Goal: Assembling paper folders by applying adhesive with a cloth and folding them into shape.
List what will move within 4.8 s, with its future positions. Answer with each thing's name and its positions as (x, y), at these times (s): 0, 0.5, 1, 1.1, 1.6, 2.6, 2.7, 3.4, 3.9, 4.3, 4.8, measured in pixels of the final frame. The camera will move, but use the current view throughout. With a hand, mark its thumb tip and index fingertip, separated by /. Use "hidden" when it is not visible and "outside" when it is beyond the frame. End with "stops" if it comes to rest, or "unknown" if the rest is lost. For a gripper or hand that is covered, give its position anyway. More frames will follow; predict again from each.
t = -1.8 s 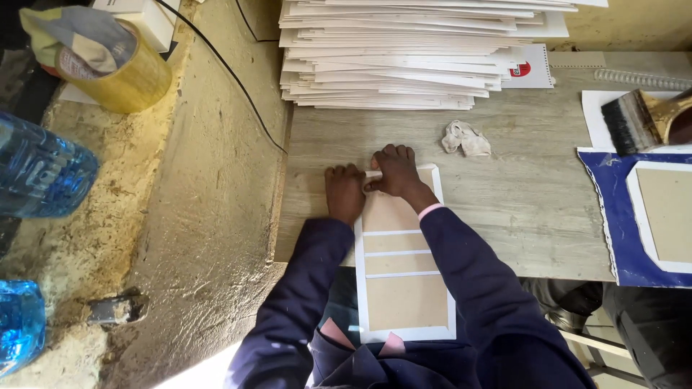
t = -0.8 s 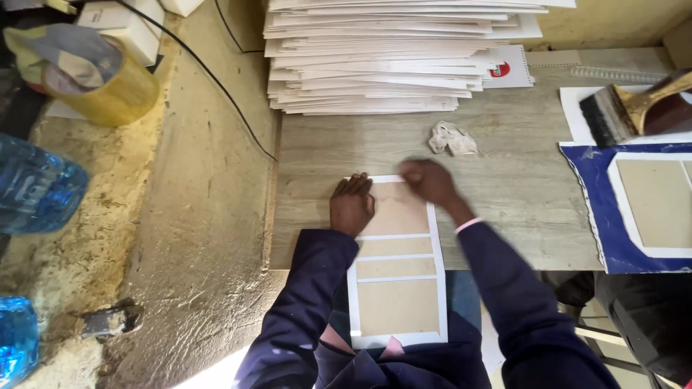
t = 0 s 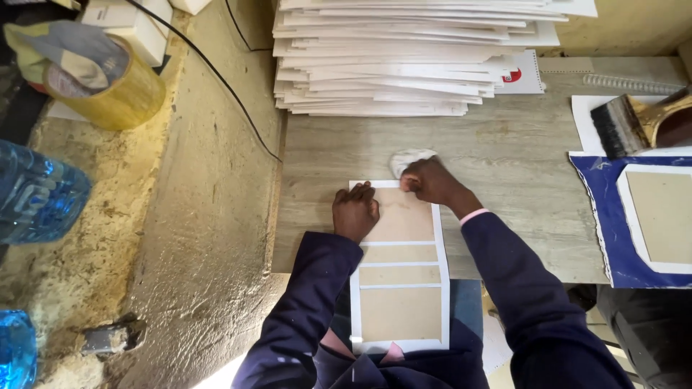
crumpled white cloth: (411, 161) (436, 165) (480, 182) (480, 184) (494, 195) (418, 156) (415, 172) (397, 163) (379, 208) (381, 186) (474, 183)
white paper-wrapped cardboard folder: (399, 263) (398, 267) (405, 271) (410, 278) (483, 165) (388, 212) (388, 214) (388, 215) (385, 209) (388, 211) (383, 216)
left hand: (370, 198)/(376, 191) (372, 199)/(374, 191) (361, 271)/(355, 269) (371, 266)/(368, 259) (424, 239)/(434, 200) (383, 210)/(374, 193) (378, 207)/(373, 192) (363, 211)/(367, 185) (349, 203)/(349, 181) (346, 200)/(344, 181) (366, 209)/(350, 189)
right hand: (409, 189)/(407, 187) (419, 188)/(422, 182) (454, 199)/(452, 197) (455, 200)/(453, 198) (460, 198)/(474, 192) (395, 170)/(398, 172) (395, 184)/(399, 188) (377, 174)/(379, 178) (371, 228)/(372, 230) (367, 207)/(366, 208) (459, 187)/(461, 191)

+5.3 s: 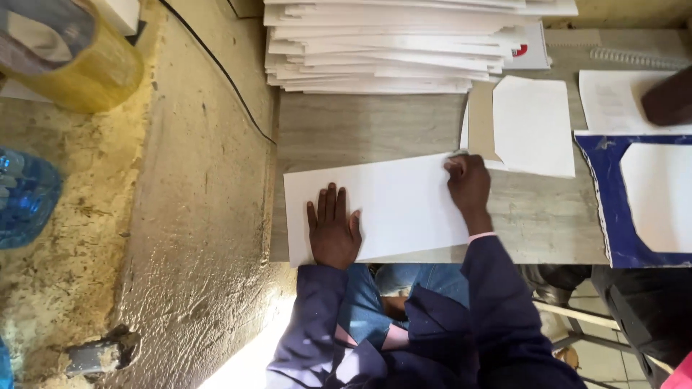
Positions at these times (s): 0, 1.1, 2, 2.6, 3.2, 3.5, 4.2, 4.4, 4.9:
crumpled white cloth: (461, 158) (454, 160) (399, 229) (411, 175) (406, 218) (409, 153) (404, 224) (439, 200) (380, 169)
left hand: (357, 208)/(341, 187) (352, 209)/(342, 189) (353, 209)/(342, 190) (352, 210)/(341, 190) (352, 209)/(343, 189) (350, 211)/(342, 191) (350, 210)/(342, 189) (351, 211)/(342, 191) (378, 224)/(377, 215)
right hand: (440, 164)/(441, 165) (437, 167)/(441, 167) (390, 244)/(389, 245) (395, 193)/(396, 194) (400, 235)/(396, 234) (397, 169)/(398, 167) (401, 236)/(399, 233) (427, 211)/(429, 209) (365, 181)/(371, 177)

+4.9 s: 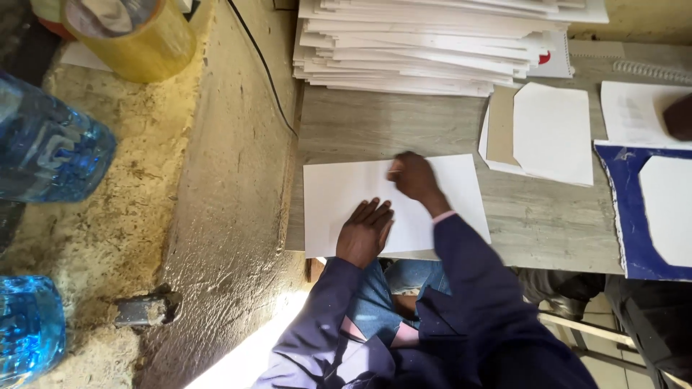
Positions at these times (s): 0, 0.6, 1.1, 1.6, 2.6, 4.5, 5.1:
crumpled white cloth: (400, 164) (378, 164) (371, 180) (385, 226) (374, 259) (337, 211) (337, 210)
white paper-wrapped cardboard folder: (396, 204) (397, 202) (396, 201) (396, 202) (397, 203) outside outside
left hand: (395, 219)/(394, 210) (360, 214)/(362, 195) (338, 201)/(333, 185) (341, 201)/(334, 185) (365, 224)/(360, 205) (337, 218)/(327, 195) (333, 220)/(328, 195)
right hand: (383, 176)/(388, 173) (415, 177)/(411, 173) (375, 212)/(376, 215) (385, 238)/(386, 231) (387, 252)/(386, 252) outside (555, 137)/(599, 142)

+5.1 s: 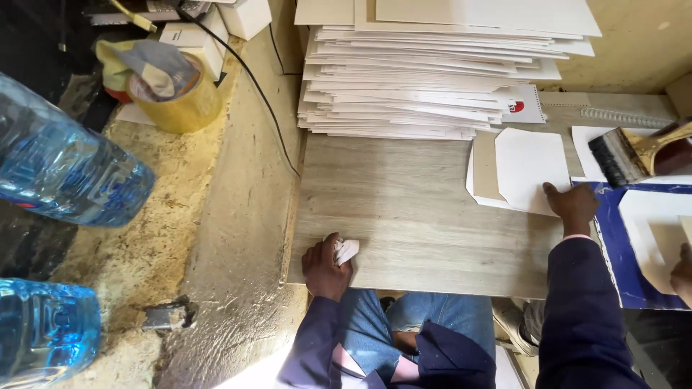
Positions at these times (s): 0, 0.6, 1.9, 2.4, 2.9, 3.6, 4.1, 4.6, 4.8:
crumpled white cloth: (345, 251) (344, 241) (403, 150) stops
white paper-wrapped cardboard folder: (519, 170) (509, 220) (428, 285) (409, 284) (417, 292) (415, 252) (411, 245) (409, 248) (410, 250)
left hand: (341, 260)/(337, 236) (353, 248)/(349, 230) (384, 279)/(384, 254) (329, 265)/(313, 242) (402, 184)/(398, 164) (352, 205)/(344, 203) (363, 203)/(365, 196) (405, 226)/(406, 207) (405, 228)/(406, 206)
right hand: (543, 183)/(584, 186) (544, 244)/(540, 240) (572, 244)/(554, 242) (506, 242)/(487, 242) (483, 256)/(479, 248) (482, 213)/(482, 208) (403, 219)/(416, 197) (407, 225)/(409, 216) (407, 230)/(407, 217)

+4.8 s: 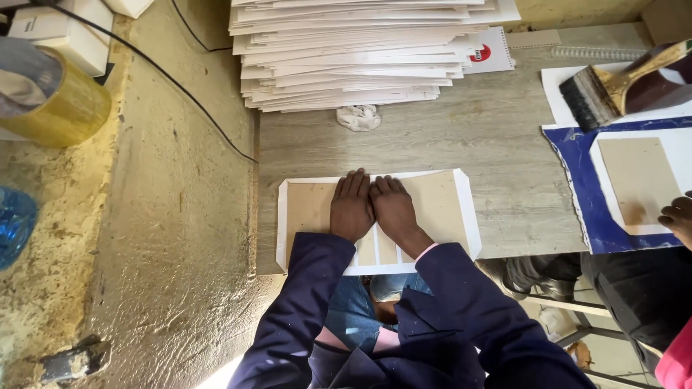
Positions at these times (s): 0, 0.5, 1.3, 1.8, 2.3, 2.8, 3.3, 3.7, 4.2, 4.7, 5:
crumpled white cloth: (358, 117) (358, 117) (358, 117) (358, 117) (363, 155) (400, 163) (300, 158) (334, 125) stops
white paper-wrapped cardboard folder: (377, 223) (376, 226) (377, 222) (378, 224) (375, 222) (373, 226) (371, 224) (376, 238) (376, 257) (391, 197) (394, 198)
left hand: (369, 200)/(368, 177) (369, 201)/(367, 180) (342, 191)/(333, 170) (330, 190)/(328, 181) (326, 190)/(325, 178) (326, 193)/(325, 184) (338, 205)/(331, 202) (332, 292)/(334, 293) (322, 247)/(314, 242) (360, 271)/(357, 266) (309, 187)/(307, 179)
right hand: (375, 201)/(373, 188) (373, 199)/(385, 180) (380, 194)/(403, 174) (406, 188)/(427, 180) (360, 174)/(362, 170) (398, 175)/(401, 174) (299, 177)/(297, 176) (386, 194)/(388, 182) (312, 228)/(279, 196) (411, 110)/(406, 104) (466, 122)/(466, 116)

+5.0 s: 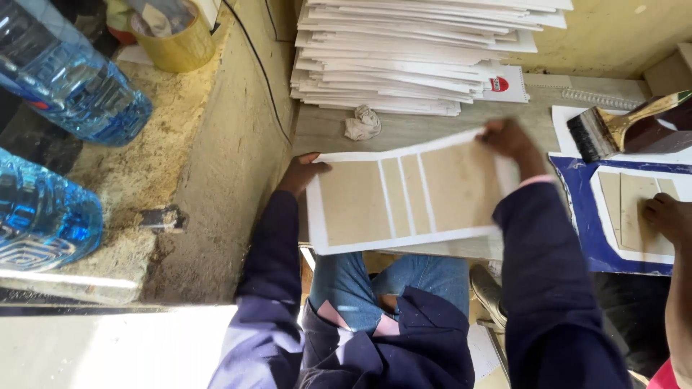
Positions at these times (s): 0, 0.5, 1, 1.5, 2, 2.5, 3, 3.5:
crumpled white cloth: (362, 123) (362, 123) (362, 123) (362, 123) (362, 123) (362, 123) (361, 142) (458, 170)
white paper-wrapped cardboard folder: (407, 194) (386, 208) stops
left hand: (334, 170)/(333, 165) (354, 172)/(342, 166) (382, 193)/(381, 181) (382, 193)/(384, 177) (380, 193)/(384, 181) (358, 189)/(349, 169) (346, 185)/(346, 175) (346, 186)/(345, 175)
right hand: (479, 137)/(480, 134) (389, 180)/(400, 166) (389, 188)/(393, 183) (389, 188)/(409, 171) (405, 192)/(426, 179) (416, 194)/(439, 189) (354, 160)/(353, 158) (445, 178)/(455, 173)

